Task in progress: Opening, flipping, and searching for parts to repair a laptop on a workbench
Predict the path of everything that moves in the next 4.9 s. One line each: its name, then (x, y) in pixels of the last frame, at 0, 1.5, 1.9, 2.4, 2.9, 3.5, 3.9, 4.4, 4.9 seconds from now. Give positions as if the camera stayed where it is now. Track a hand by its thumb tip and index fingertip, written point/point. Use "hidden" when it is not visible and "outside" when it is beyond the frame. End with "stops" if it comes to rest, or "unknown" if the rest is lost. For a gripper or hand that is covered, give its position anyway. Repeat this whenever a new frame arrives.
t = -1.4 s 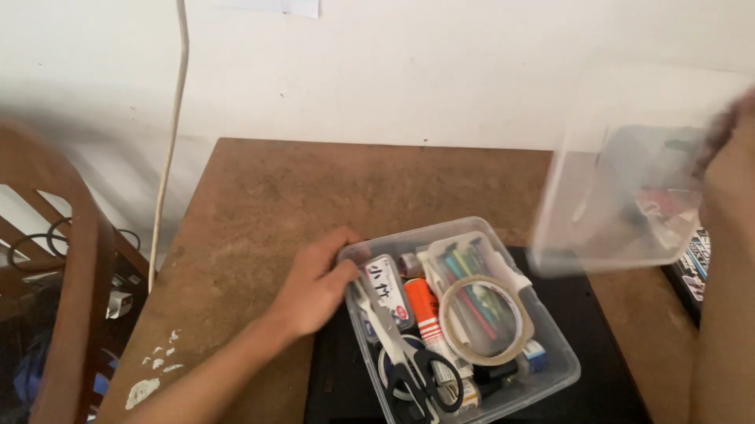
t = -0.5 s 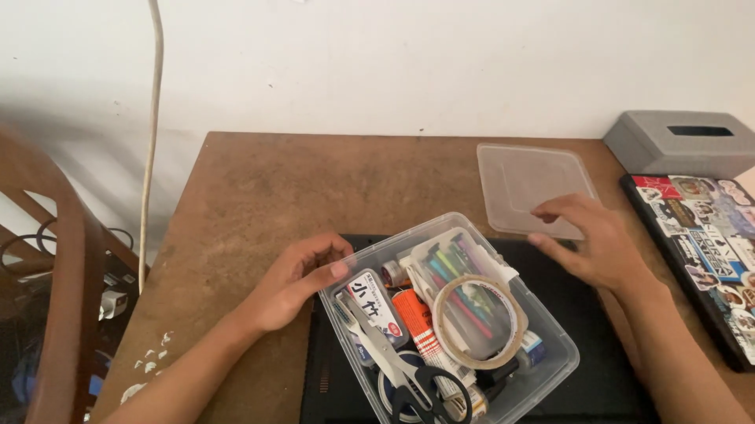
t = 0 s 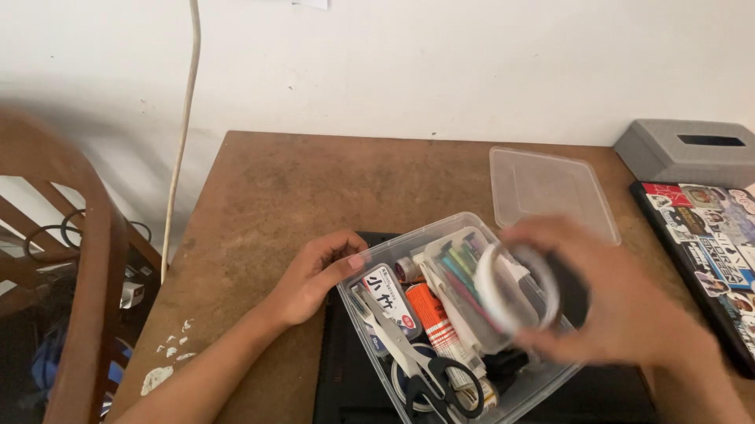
roll of tape: (518, 290) hidden hidden (558, 208) stops
small clear case of colorful tools: (474, 286) (510, 259) (493, 189) (474, 208) stops
white cloth pouch with recycling marks: hidden (474, 297) (474, 297) (474, 297) (483, 294) (599, 244) (566, 267) (582, 292) (503, 291)
right hand: (514, 333)/(502, 241) (512, 246)/(491, 203) (511, 176)/(525, 172) (499, 206)/(496, 181) (517, 287)/(495, 284) (630, 147)/(620, 138) (541, 213)/(546, 185) (551, 278)/(532, 252) (470, 301)/(464, 270)

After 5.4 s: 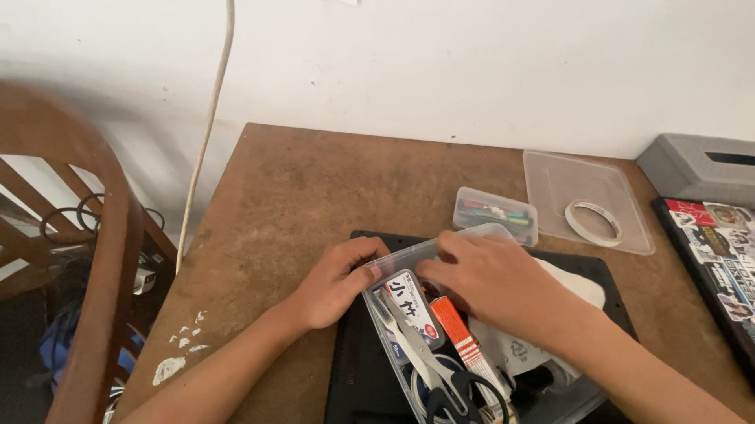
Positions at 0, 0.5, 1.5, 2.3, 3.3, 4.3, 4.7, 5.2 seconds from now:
small white square box: (455, 265) (451, 266) (555, 154) (547, 193) stops
small plastic box with Chinese label: (409, 309) (409, 309) (409, 309) (409, 308) (482, 278) (450, 293) (435, 274) (412, 306)
black-handled scissors: (436, 371) (436, 371) (436, 371) (436, 371) (436, 371) (433, 368) (425, 291) (377, 184)
left hand: (377, 272)/(386, 278) (375, 272)/(382, 280) (375, 273)/(384, 279) (380, 268)/(389, 272) (378, 267)/(387, 272) (395, 341)/(397, 333) (367, 265)/(371, 268) (330, 200)/(336, 204)
right hand: (443, 284)/(431, 276) (478, 266)/(478, 266) (562, 177)/(580, 171) (403, 302)/(451, 305) (471, 244)/(504, 255) (438, 272)/(500, 273) (442, 266)/(492, 277) (418, 296)/(462, 300)

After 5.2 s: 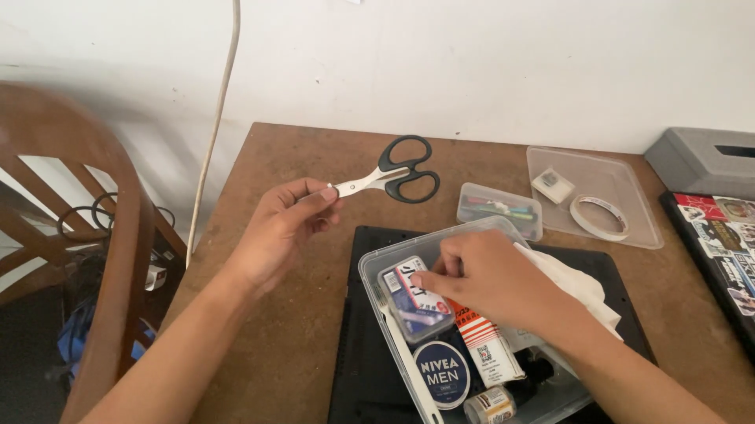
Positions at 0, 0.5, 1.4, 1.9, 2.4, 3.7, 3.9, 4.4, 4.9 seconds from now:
small plastic box with Chinese label: (415, 297) (469, 259) stops
black-handled scissors: (380, 178) (390, 189) (385, 204) (389, 205) (392, 203) (383, 205) (395, 242) (405, 267) (391, 234)
white toothbrush: (408, 363) (405, 363) (596, 183) (579, 193) stops
black RAM module: hidden hidden hidden hidden (394, 314) (536, 159) (599, 166) (597, 182) (589, 184)
left hand: (335, 194)/(340, 198) (340, 201)/(346, 210) (335, 211)/(333, 221) (341, 211)/(342, 221) (342, 211)/(351, 218) (338, 214)/(333, 225) (347, 232)/(346, 242) (363, 243)/(361, 252) (348, 228)/(343, 240)
right hand: (421, 286)/(464, 291) outside (623, 194)/(619, 213) (405, 337)/(403, 324) (403, 317)/(393, 298) (561, 153)/(561, 147) (620, 164)/(619, 155) (612, 191)/(614, 187) (496, 358)/(453, 302)

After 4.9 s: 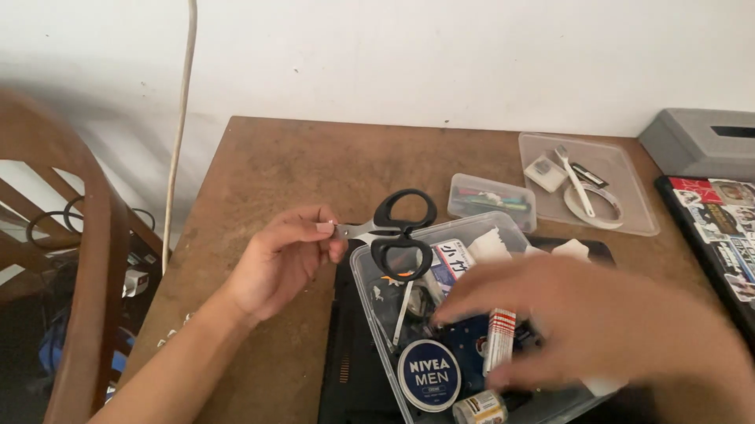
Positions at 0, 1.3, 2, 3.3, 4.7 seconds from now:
round Nivea Men tin: (428, 375) (428, 375) (403, 291) (511, 190) (511, 190)
right hand: (489, 365)/(443, 305) (433, 335)/(422, 313) (407, 318)/(403, 271) (425, 401)/(391, 334) (421, 396)/(403, 315)

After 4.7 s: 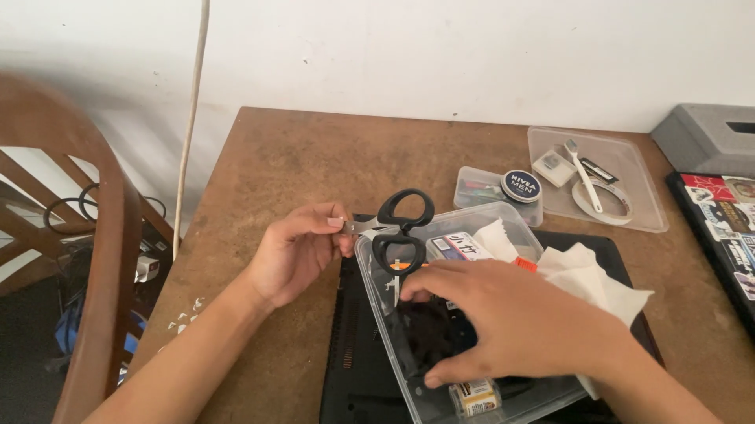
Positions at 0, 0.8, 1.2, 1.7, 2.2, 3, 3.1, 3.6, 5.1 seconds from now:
clear plastic storage box: (477, 314) (470, 299) (460, 298) (453, 299) (464, 303) (472, 303) stops
white cloth pouch with recycling marks: (590, 286) (590, 286) (590, 286) (590, 286) (590, 286) (590, 286) (590, 286) (590, 286) (572, 311)
black-handled scissors: (380, 228) (393, 242) (392, 240) (391, 235) (383, 229) (386, 225) (387, 224) (385, 226) (417, 270)
small black cooling fan: (432, 332) (386, 330) (356, 345) stops
left hand: (338, 225)/(334, 238) (344, 237)/(340, 246) (346, 233)/(362, 236) (344, 228)/(346, 236) (339, 224)/(340, 233) (339, 221)/(339, 232) (340, 221)/(340, 231) (341, 226)/(338, 235) (381, 232)/(376, 238)
right hand: (425, 383)/(408, 306) (470, 293)/(448, 288) (462, 285)/(456, 291) (418, 260)/(433, 277) (389, 284)/(414, 267) (418, 246)/(425, 230) (419, 252)/(428, 234) (449, 208)/(447, 211) (531, 248)/(517, 244)

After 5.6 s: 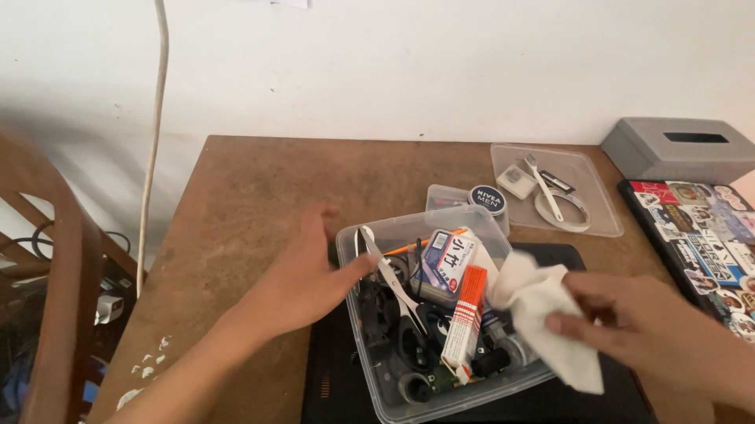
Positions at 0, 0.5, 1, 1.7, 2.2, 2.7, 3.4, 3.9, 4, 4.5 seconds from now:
clear plastic storage box: (446, 313) (447, 314) (422, 291) (375, 246) (292, 182) (262, 155) stops
white cloth pouch with recycling marks: (547, 318) (510, 289) (487, 254) (426, 211) (323, 122) (267, 107) (276, 124) stops
small plastic box with Chinese label: (448, 260) (442, 261) (418, 242) (367, 211) (277, 158) (236, 143) hidden hidden hidden hidden
black-handled scissors: (403, 300) (399, 303) (383, 290) (348, 260) (265, 205) (242, 175) stops
orange and white carton: (465, 319) (462, 324) (445, 297) (407, 236) (315, 164) (289, 149) (301, 156) stops
tiny jar with silver cap: hidden hidden hidden hidden hidden (537, 214) (468, 247) (444, 249) (447, 251) (443, 260)
small black cooling fan: (377, 312) (374, 316) (356, 306) hidden hidden hidden hidden hidden hidden hidden
left hand: (371, 259)/(344, 216) (343, 292)/(377, 258) (332, 281)/(359, 254) (321, 278)/(303, 258) (260, 225)/(230, 218) (239, 178)/(195, 187) (461, 292)/(449, 237) (445, 269)/(438, 242) (447, 272)/(439, 245) (441, 277)/(438, 253)
right hand: (549, 321)/(562, 322) (502, 312)/(500, 283) (501, 238)/(495, 213) (434, 200)/(418, 193) (501, 182)/(496, 206) (539, 227)/(535, 197) (469, 239)/(459, 243) (434, 263)/(443, 246) (435, 265)/(444, 250) (439, 283)/(442, 252)

